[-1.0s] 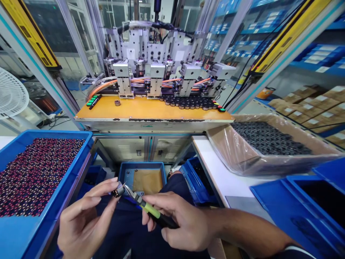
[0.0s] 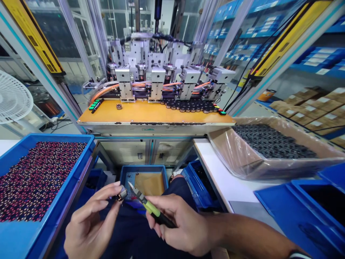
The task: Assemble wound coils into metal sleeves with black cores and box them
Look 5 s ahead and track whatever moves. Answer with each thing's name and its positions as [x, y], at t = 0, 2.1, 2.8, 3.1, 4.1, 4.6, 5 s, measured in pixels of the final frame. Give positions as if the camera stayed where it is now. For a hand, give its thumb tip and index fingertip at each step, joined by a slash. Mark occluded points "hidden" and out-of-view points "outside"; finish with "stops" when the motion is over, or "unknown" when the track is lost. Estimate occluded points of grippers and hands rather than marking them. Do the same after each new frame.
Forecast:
green and black cutting pliers: [149, 206] [142, 110] [141, 105] [142, 105] [148, 108] stops
copper-wound stator coil: [119, 106] [119, 106] [115, 104] [104, 146] [125, 197] [134, 199] [137, 202]
left hand: [117, 206]/[106, 204] outside [117, 98]/[114, 97] [110, 149]/[94, 135] [126, 202]/[108, 179] [135, 204]/[115, 181] [135, 211]/[132, 193]
right hand: [161, 235]/[155, 227] [141, 113]/[143, 110] [141, 109]/[144, 106] [139, 107]/[140, 103] [131, 217]/[135, 189] [141, 201]/[146, 195] [139, 210]/[147, 198]

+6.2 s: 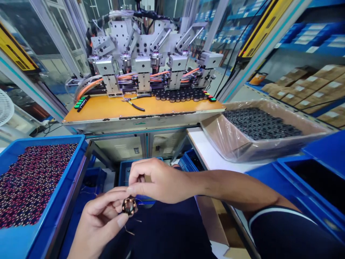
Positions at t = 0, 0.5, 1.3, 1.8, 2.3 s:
copper-wound stator coil: [129, 206] [129, 207] [127, 210] [124, 218] [124, 211]
left hand: [128, 213]/[127, 195] [126, 213]/[127, 198] [128, 223]/[127, 200] [115, 234]/[129, 210] [120, 224]/[129, 204]
right hand: [126, 192]/[133, 193] [135, 200]/[134, 205] [136, 206]/[138, 211] [133, 222]/[130, 208] [132, 214]/[131, 208]

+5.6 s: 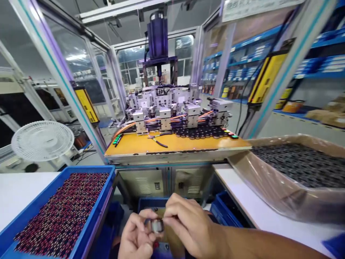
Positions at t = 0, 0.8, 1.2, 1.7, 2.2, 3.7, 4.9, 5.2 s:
green and black cutting pliers: [137, 109] [137, 109] [137, 109] [137, 109] [137, 109] [137, 109] [156, 141] [161, 147]
copper-wound stator coil: [157, 226] [150, 238] [160, 238] [145, 230] [148, 223] [157, 223] [134, 219] [132, 216]
left hand: [148, 242]/[142, 230] [141, 258]/[137, 233] [154, 246]/[159, 234] [147, 237]/[135, 232] [149, 230]/[143, 221] [157, 228]/[156, 221] [134, 231]/[136, 226] [131, 226]/[131, 221]
right hand: [169, 216]/[167, 226] [155, 221]/[159, 232] unknown

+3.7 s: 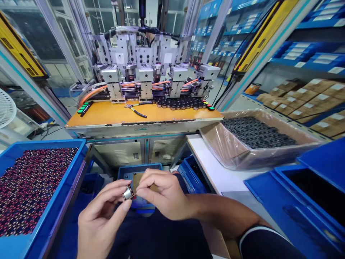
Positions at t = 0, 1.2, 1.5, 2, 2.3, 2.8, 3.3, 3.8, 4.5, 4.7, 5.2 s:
green and black cutting pliers: [137, 109] [135, 109] [140, 115] [145, 200] [140, 213] [137, 211] [142, 203] [145, 216] [140, 216] [140, 215] [141, 205]
copper-wound stator coil: [128, 194] [101, 194] [99, 191] [106, 191] [109, 192] [110, 195] [110, 196] [111, 198] [109, 202] stops
left hand: [128, 198]/[128, 192] [101, 206]/[102, 202] [98, 201]/[97, 197] [103, 198]/[103, 195] [105, 201]/[104, 198] [106, 203]/[107, 199] [106, 206]/[107, 203] [109, 213]/[88, 210] [106, 218]/[87, 217] [106, 218]/[89, 216] [106, 216]/[91, 211]
right hand: [138, 188]/[141, 195] [131, 115]/[135, 106] [138, 124]/[141, 115] [152, 212]/[137, 192] [151, 234]/[127, 202] [148, 233]/[123, 209] [150, 228]/[135, 217] [157, 250]/[130, 227] [152, 248]/[127, 234] [152, 246]/[130, 235] [152, 229]/[141, 225]

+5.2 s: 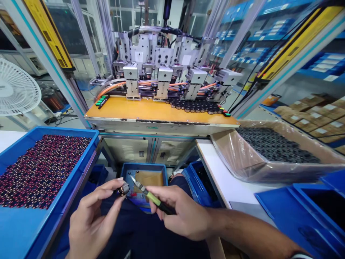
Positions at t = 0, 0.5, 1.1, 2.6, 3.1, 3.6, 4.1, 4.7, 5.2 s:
green and black cutting pliers: [151, 197] [143, 127] [136, 111] hidden hidden hidden hidden hidden hidden
copper-wound stator coil: [123, 190] [37, 230] outside hidden hidden hidden hidden hidden hidden
left hand: [118, 202]/[109, 194] [33, 230]/[36, 222] outside unknown
right hand: [162, 221]/[152, 215] [143, 134]/[134, 122] [134, 113]/[136, 110] [304, 212]/[310, 214] unknown

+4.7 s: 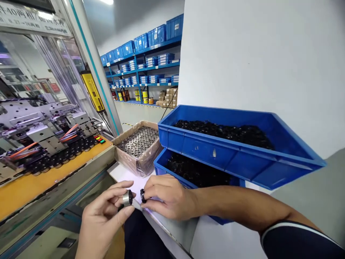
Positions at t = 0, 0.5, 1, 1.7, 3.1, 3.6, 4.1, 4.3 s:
silver metal stator sleeve: [128, 198] [135, 201] [135, 206] [136, 210] [134, 215] [134, 219] [122, 217] [117, 217]
black plastic core insert: [143, 195] [139, 200] [140, 206] [141, 212] [134, 211] [131, 219] [119, 219] [114, 219]
left hand: [131, 204]/[127, 194] [140, 208]/[136, 191] [141, 214]/[136, 195] [144, 217]/[138, 198] [133, 214]/[136, 208] [136, 228]/[129, 215] [129, 220]/[124, 210] [123, 219]/[119, 207]
right hand: [140, 207]/[144, 204] [142, 204]/[141, 205] [143, 211]/[140, 199] [143, 216]/[140, 204] [149, 197]/[143, 184] unknown

